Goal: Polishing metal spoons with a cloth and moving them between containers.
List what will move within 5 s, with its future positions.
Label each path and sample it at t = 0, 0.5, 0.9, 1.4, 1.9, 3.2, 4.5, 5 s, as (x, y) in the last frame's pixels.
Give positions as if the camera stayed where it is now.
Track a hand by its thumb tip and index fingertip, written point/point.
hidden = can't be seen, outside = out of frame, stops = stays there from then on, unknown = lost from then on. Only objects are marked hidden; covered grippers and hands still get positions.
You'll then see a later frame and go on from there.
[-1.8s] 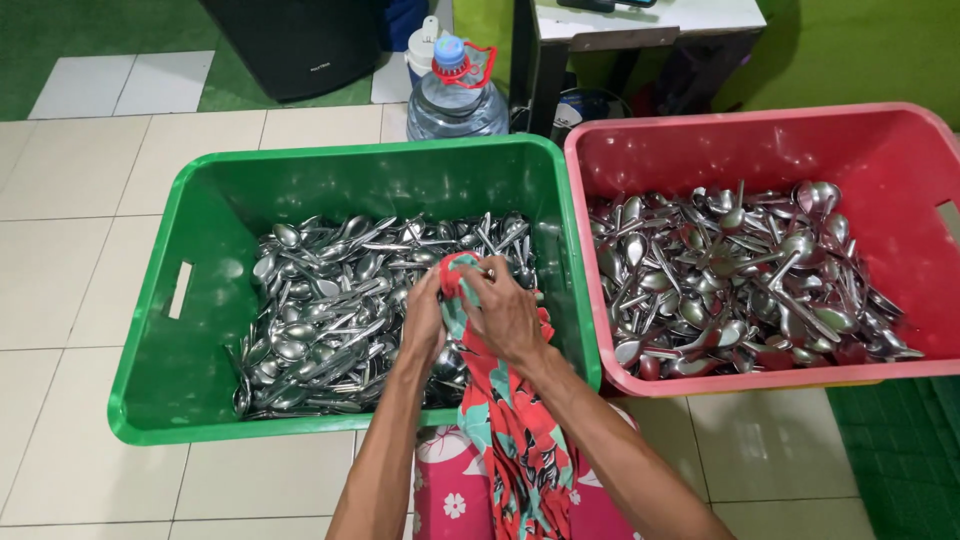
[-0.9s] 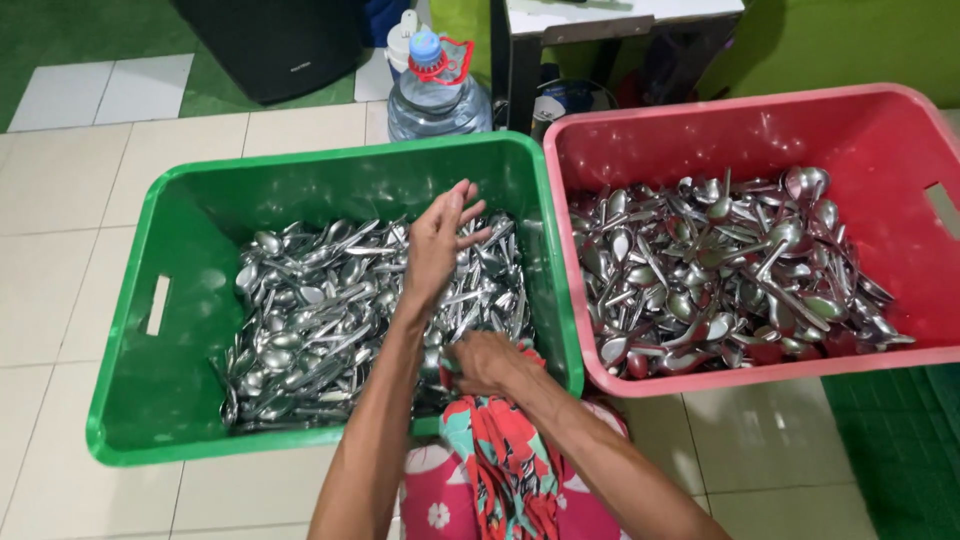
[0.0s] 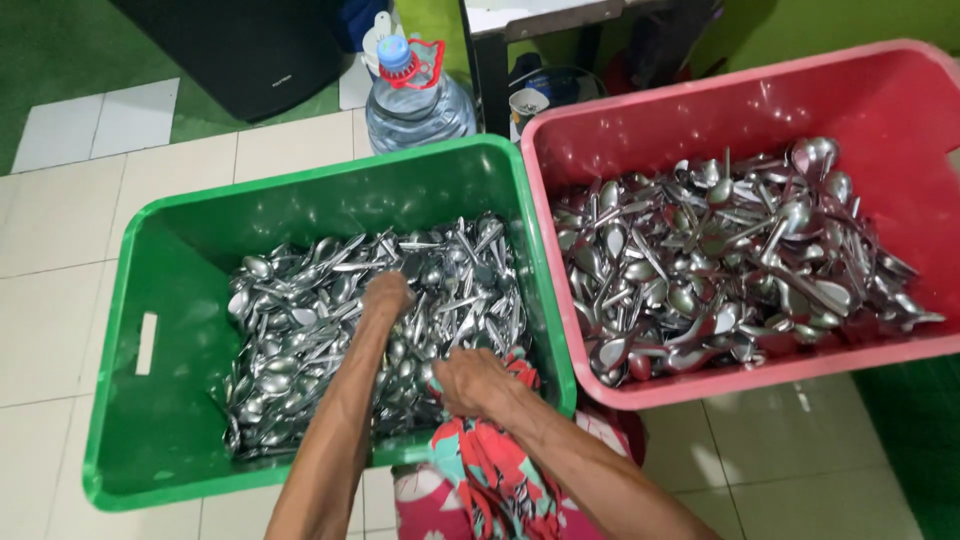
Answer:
red and teal floral cloth: (489, 462) (493, 458) (481, 425) (490, 423) (494, 428) (489, 428) (479, 442) (483, 456)
metal spoon: hidden (455, 278) (447, 287) (436, 299) (423, 312) (406, 312) hidden hidden
left hand: (403, 298)/(399, 299) (460, 293)/(458, 298) (411, 320)/(426, 333) (419, 321)/(429, 336) (422, 325)/(430, 336) (415, 325)/(422, 347) (386, 305)/(408, 282) (399, 314)/(413, 303)
right hand: (455, 396)/(451, 377) (451, 371)/(457, 354) (444, 309)/(441, 287) (441, 301)/(444, 278) (439, 306)/(451, 292) (435, 313)/(433, 292) (413, 343)/(419, 341) (424, 339)/(410, 328)

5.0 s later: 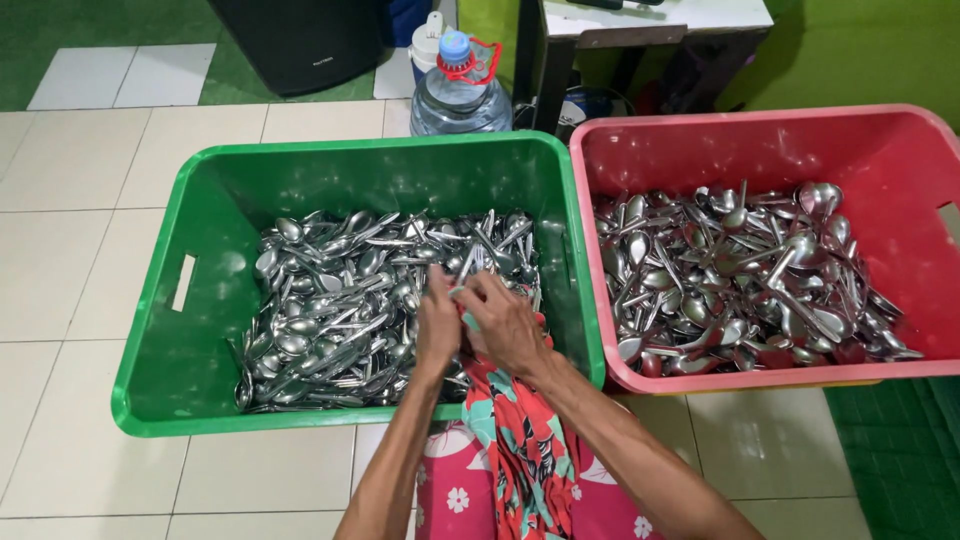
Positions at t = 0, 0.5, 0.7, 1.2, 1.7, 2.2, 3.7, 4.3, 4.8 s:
red and teal floral cloth: (516, 428) (518, 404) (517, 408) (520, 419) (515, 420) stops
metal spoon: hidden (471, 285) (460, 293) hidden hidden hidden (467, 263) (484, 295) (483, 283)
left hand: (453, 286)/(460, 281) (470, 311)/(473, 302) (451, 305)/(456, 287) (467, 307)/(455, 268) (468, 310)/(469, 268) (452, 279)/(460, 270) (455, 303)/(467, 314) (471, 315)/(476, 335) (472, 312)/(471, 310)
right hand: (471, 314)/(461, 301) (497, 275)/(506, 261) (483, 283)/(492, 274) (464, 301)/(470, 287) (478, 295)/(485, 284) (474, 289)/(480, 275) (493, 283)/(499, 270) (507, 271)/(511, 254) (491, 271)/(510, 289)

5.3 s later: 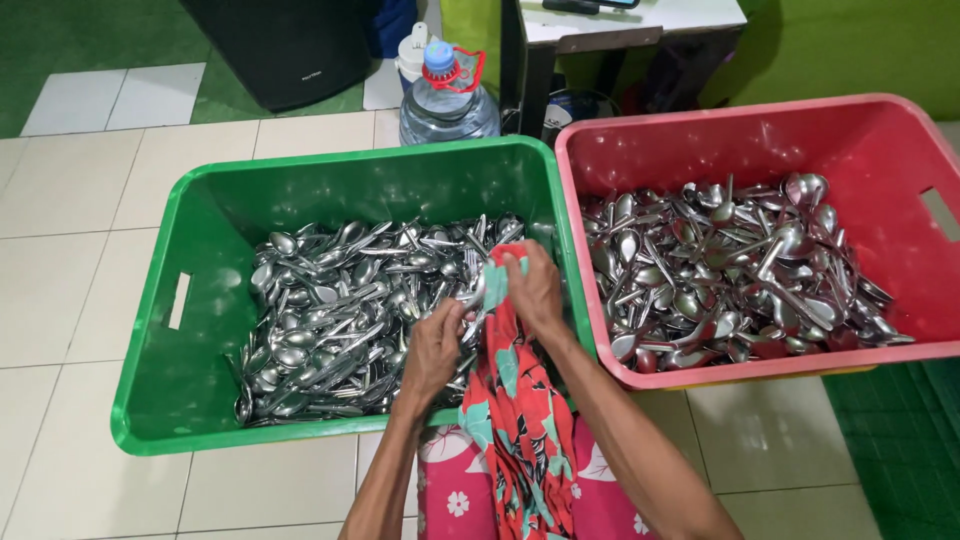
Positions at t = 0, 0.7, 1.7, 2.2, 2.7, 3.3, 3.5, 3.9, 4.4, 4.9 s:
red and teal floral cloth: (514, 402) (511, 420) (514, 427) (508, 451) (504, 443) (502, 429) (507, 437) (500, 440) (508, 437) (504, 425)
metal spoon: (471, 297) (431, 308) (439, 281) (443, 267) hidden hidden hidden hidden hidden hidden
left hand: (457, 307)/(473, 323) (415, 290)/(442, 275) (456, 315)/(470, 312) (438, 277)/(448, 269) (479, 249)/(484, 242) (460, 263)/(471, 247) (466, 256)/(464, 254) (476, 256)/(483, 243) (474, 243)/(469, 239) (453, 256)/(454, 260)
right hand: (507, 259)/(512, 255) (448, 305)/(454, 314) (463, 302)/(468, 291) (470, 346)/(467, 321) (471, 359)/(468, 334) (470, 361)/(470, 349) (476, 363)/(467, 336) (468, 371)/(465, 348) (475, 364)/(471, 344) (474, 331)/(481, 307)

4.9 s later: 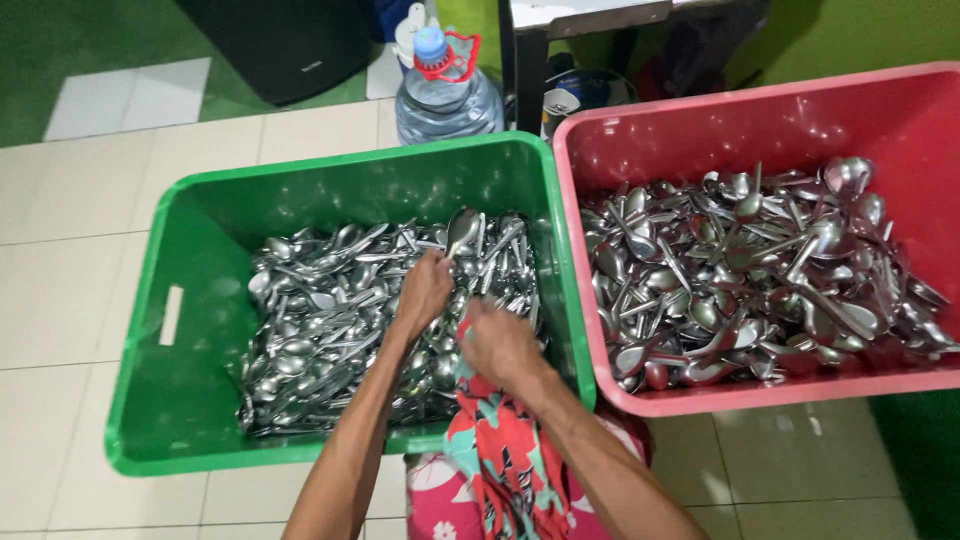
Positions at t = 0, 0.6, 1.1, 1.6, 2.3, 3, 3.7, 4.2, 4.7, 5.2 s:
red and teal floral cloth: (502, 442) (509, 428) (512, 426) (516, 431) (511, 427) (502, 429) (512, 427) (502, 446) (506, 436) (507, 421)
metal spoon: (459, 237) (458, 304) (457, 299) (463, 277) (443, 262) (395, 285) (462, 294) (441, 315) (454, 315) (441, 316)
left hand: (445, 264)/(449, 266) (448, 317)/(454, 323) (456, 325)/(461, 333) (445, 315)/(452, 323) (495, 345)/(467, 334) (413, 312)/(424, 324) (450, 326)/(464, 331) (451, 327)/(445, 308) (461, 327)/(451, 318) (419, 296)/(428, 278)
right hand: (469, 343)/(477, 316) (476, 284)/(481, 266) (484, 277)/(481, 267) (475, 295)/(473, 285) (478, 282)/(485, 273) (470, 309)/(465, 283) (491, 266)/(497, 256) (434, 304)/(442, 299) (453, 307)/(461, 296) (480, 274)/(488, 262)

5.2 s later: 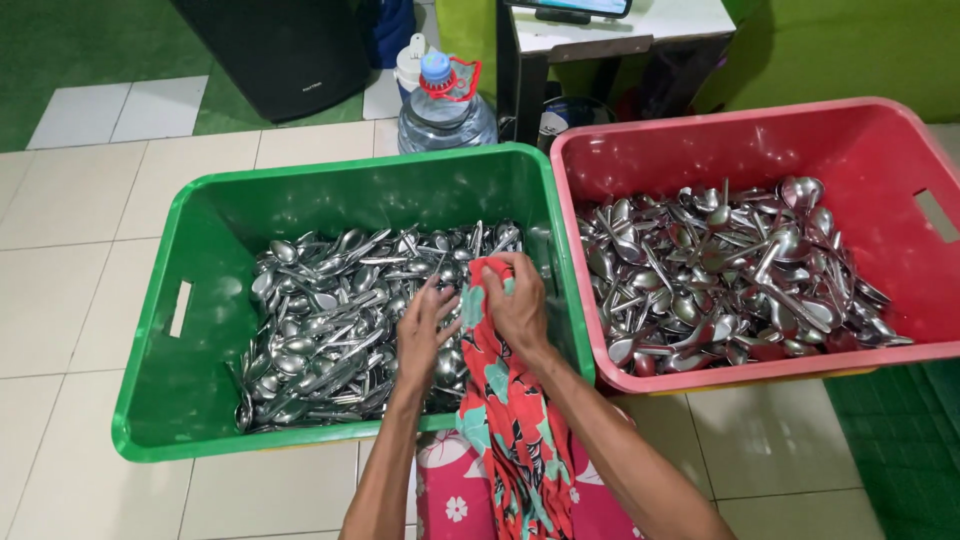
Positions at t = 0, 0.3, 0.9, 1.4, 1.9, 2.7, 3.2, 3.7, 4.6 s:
red and teal floral cloth: (510, 408) (508, 424) (506, 429) (510, 409) (508, 412) (513, 416) (509, 415) (510, 466) (500, 461)
metal spoon: (446, 313) (439, 313) (424, 313) (436, 289) (441, 293) (459, 308) (462, 323) (395, 317) hidden
left hand: (430, 289)/(436, 276) (426, 283)/(447, 265) (393, 287)/(411, 289) (429, 313)/(437, 322) (428, 316)/(440, 327) (452, 291)/(471, 284) (438, 273)/(459, 261) (359, 274)/(376, 264) (444, 276)/(440, 277)
right hand: (486, 271)/(492, 261) (444, 303)/(429, 285) (440, 328)/(437, 316) (486, 272)/(489, 264) (479, 271)/(471, 265) (455, 296)/(476, 315) (458, 288)/(456, 273) (448, 383)/(453, 383) (458, 393)/(464, 389)

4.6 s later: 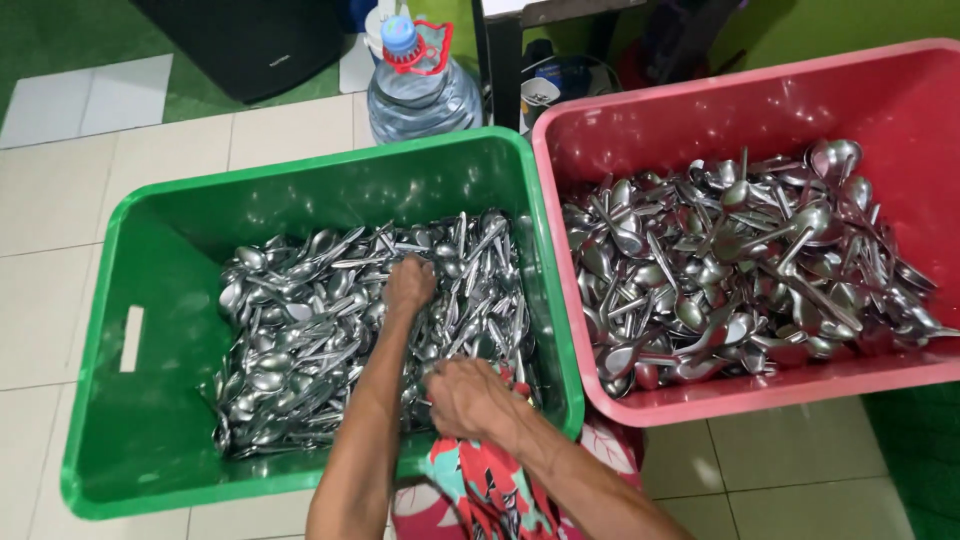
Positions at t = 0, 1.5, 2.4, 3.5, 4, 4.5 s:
red and teal floral cloth: (487, 480) (500, 465) (501, 440) (489, 474) (493, 469) (494, 493)
metal spoon: hidden hidden (456, 315) (434, 353) (422, 339) (408, 335)
left hand: (429, 268)/(425, 267) (452, 337)/(457, 356) (456, 344)/(457, 352) (402, 315)/(424, 290) (398, 316)/(416, 292) (393, 306)/(416, 280)
right hand: (440, 409)/(447, 401) (444, 308)/(446, 303) (465, 301)/(485, 289) (432, 322)/(418, 309) (425, 331)/(416, 321) (433, 412)/(417, 418)

